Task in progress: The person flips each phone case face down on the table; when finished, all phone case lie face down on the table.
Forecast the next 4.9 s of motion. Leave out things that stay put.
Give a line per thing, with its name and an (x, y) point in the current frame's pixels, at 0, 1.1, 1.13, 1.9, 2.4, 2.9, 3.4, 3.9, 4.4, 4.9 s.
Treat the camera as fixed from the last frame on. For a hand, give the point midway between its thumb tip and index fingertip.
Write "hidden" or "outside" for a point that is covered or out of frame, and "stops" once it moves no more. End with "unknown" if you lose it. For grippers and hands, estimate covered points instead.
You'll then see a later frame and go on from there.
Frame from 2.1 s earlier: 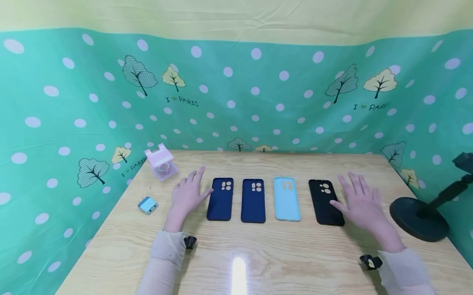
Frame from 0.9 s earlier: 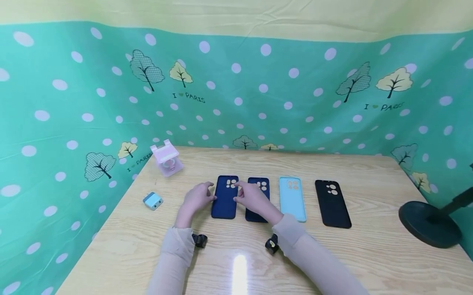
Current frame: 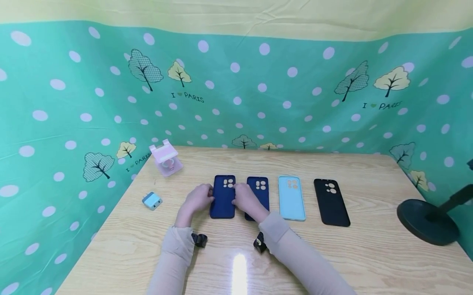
left hand: (210, 195) (207, 185) (207, 185) (212, 184) (216, 197) (213, 198) (210, 198) (216, 194) (236, 188) (241, 192)
right hand: (230, 194) (221, 195) (221, 195) (220, 188) (223, 191) (228, 197) (230, 203) (240, 192) (265, 189) (266, 198)

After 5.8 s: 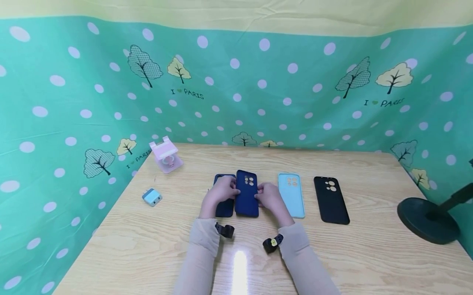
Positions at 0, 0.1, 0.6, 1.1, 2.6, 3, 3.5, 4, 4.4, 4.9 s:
left hand: (236, 187) (235, 186) (238, 181) (243, 180) (246, 188) (265, 187) (279, 195) (278, 197) (277, 189) (276, 185)
right hand: (254, 193) (251, 193) (247, 191) (250, 182) (270, 187) (296, 182) (300, 191) (300, 192) (297, 192) (290, 192)

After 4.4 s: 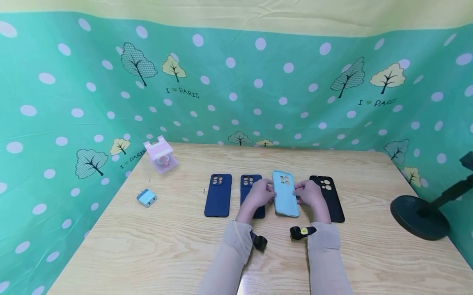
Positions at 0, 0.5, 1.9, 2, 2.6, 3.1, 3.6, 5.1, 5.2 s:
left hand: (273, 188) (272, 185) (273, 180) (273, 180) (275, 183) (274, 192) (274, 195) (310, 195) (312, 196)
right hand: (293, 192) (286, 191) (279, 186) (280, 185) (280, 181) (288, 183) (293, 188) (339, 197) (339, 198)

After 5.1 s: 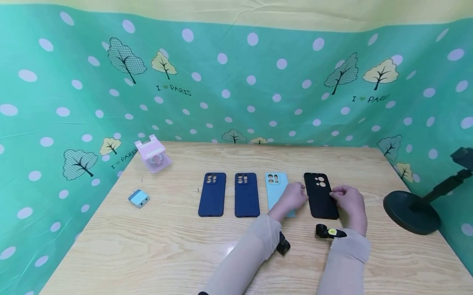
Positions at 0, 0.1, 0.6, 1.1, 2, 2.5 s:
black phone case: (321, 196) (321, 195) (320, 194) (316, 195) (305, 191) (307, 190)
right hand: (333, 194) (333, 195) (332, 197) (325, 196) (308, 192) (311, 183)

